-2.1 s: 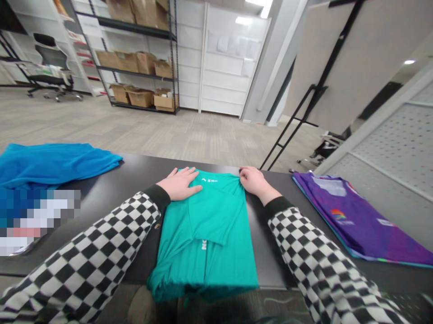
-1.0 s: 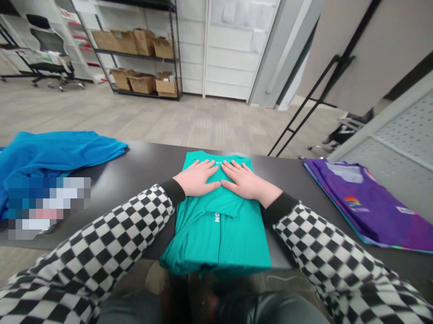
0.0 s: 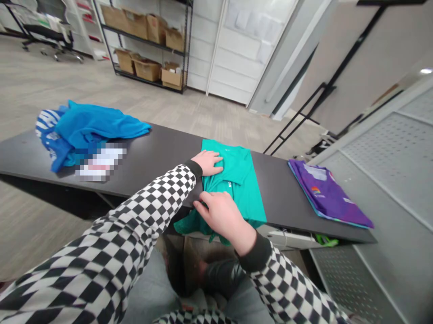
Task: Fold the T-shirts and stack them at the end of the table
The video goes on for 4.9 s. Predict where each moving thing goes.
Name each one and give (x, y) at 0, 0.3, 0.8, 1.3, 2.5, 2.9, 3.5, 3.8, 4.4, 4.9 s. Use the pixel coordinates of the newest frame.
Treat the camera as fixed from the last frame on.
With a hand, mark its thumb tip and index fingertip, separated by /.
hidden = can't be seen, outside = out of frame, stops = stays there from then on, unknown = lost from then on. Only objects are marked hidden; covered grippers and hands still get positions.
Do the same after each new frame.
teal green T-shirt: (230, 187) (230, 185) (226, 188) (225, 192) (226, 192) (226, 196) (223, 195) (226, 196) stops
left hand: (223, 169)/(223, 158) (223, 169)/(223, 158) (223, 169)/(223, 158) (224, 169)/(223, 158) (189, 196)/(195, 196) (210, 211)/(199, 222) (202, 208)/(198, 216) (206, 212)/(201, 215) (209, 216)/(206, 220) (210, 234)/(208, 229)
right hand: (195, 203)/(200, 205) (205, 201)/(209, 201) (208, 210)/(213, 209) (205, 236)/(207, 227) (216, 219)/(215, 220) (220, 220)/(216, 225) (230, 219)/(235, 196) (243, 222)/(242, 195) (245, 222)/(246, 195) (258, 237)/(257, 228)

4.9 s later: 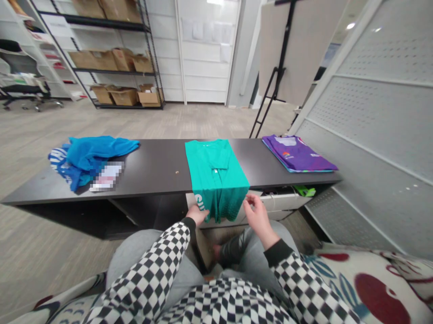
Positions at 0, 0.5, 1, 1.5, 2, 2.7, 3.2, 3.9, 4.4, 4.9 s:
teal green T-shirt: (216, 178) (216, 184) (214, 201) (216, 203) (217, 202) (218, 181) (214, 168) (214, 173) (213, 166) (215, 174)
left hand: (210, 213)/(208, 210) (210, 229)/(206, 226) (210, 254)/(211, 257) (206, 267)/(204, 257) (201, 276)/(203, 267) (195, 210)/(200, 204) (199, 137)/(197, 136) (189, 145)/(191, 142) (189, 177)/(193, 173) (187, 199)/(196, 192)
right hand: (245, 200)/(245, 196) (227, 220)/(229, 219) (237, 238)/(233, 241) (246, 253)/(242, 249) (247, 267)/(242, 258) (259, 204)/(252, 199) (227, 137)/(227, 139) (231, 142)/(229, 136) (237, 178)/(232, 171) (245, 195)/(233, 189)

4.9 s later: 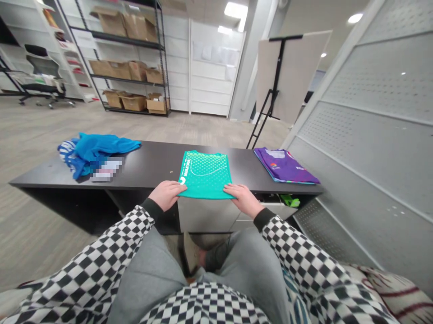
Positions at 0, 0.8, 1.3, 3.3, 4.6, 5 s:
teal green T-shirt: (206, 176) (214, 199) (213, 182) (213, 171) (229, 173) (230, 173)
left hand: (177, 196)/(187, 190) (194, 161)/(190, 167) (196, 155)/(193, 156) (199, 175)/(200, 169) (207, 183)/(212, 176) (207, 191)/(213, 184)
right hand: (231, 197)/(221, 191) (235, 168)/(236, 172) (226, 158)/(231, 161) (218, 170)/(222, 163) (261, 199)/(259, 198) (266, 196)/(263, 194)

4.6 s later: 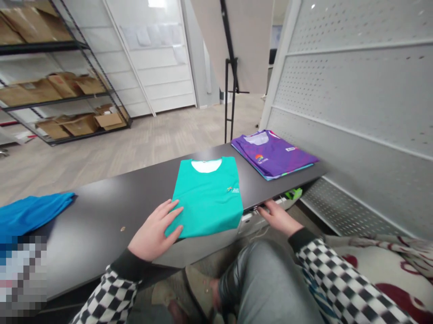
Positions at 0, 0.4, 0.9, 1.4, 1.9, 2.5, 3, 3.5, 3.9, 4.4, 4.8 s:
teal green T-shirt: (207, 196) (208, 197) (211, 199) (208, 197) (214, 189) (225, 165) (249, 118) (260, 78) (274, 140) (280, 146) (282, 151)
left hand: (180, 226)/(185, 210) (182, 240)/(188, 226) (180, 237)/(189, 232) (177, 237)/(185, 231) (175, 214)/(181, 208) (158, 71)/(148, 93) (221, 43)/(197, 64) (263, 32)/(248, 53) (273, 162)/(269, 167) (280, 175)/(276, 180) (284, 187)/(280, 187)
right hand: (258, 208)/(255, 205) (263, 201)/(259, 197) (234, 239)/(227, 227) (231, 222)/(222, 215) (252, 199)/(244, 198) (302, 95)/(303, 92) (312, 45)/(324, 51) (312, 44)/(315, 47) (312, 152)/(306, 154) (322, 164)/(314, 164) (329, 171)/(316, 163)

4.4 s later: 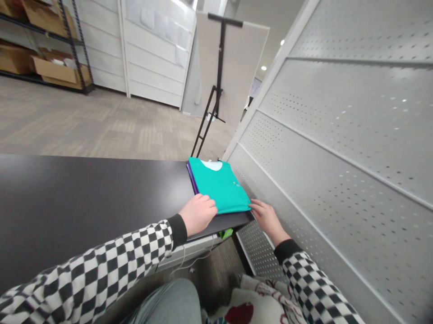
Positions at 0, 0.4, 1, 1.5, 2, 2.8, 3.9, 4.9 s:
bright blue T-shirt: outside outside outside outside outside outside (58, 197) (48, 210)
left hand: (214, 212)/(209, 216) (213, 225)/(211, 224) outside outside unknown
right hand: (253, 208)/(248, 206) (255, 217)/(249, 206) unknown

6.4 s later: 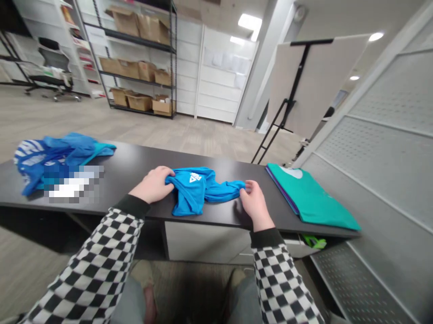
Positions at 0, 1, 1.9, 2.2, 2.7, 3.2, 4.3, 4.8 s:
bright blue T-shirt: (200, 189) (209, 194) (210, 196) (210, 196) (211, 197) (210, 195) stops
left hand: (171, 184)/(174, 175) (198, 170)/(201, 170) (194, 170)/(192, 170) (194, 170)/(189, 174) (195, 167)/(189, 176) (197, 171)/(187, 178) (186, 165)/(179, 164) (181, 166)/(175, 165)
right hand: (242, 187)/(243, 181) (232, 181)/(227, 174) (239, 180)/(239, 181) (240, 180)/(240, 181) (240, 180)/(237, 184) (241, 180)/(240, 186) (247, 177)/(246, 178) (251, 176)/(246, 175)

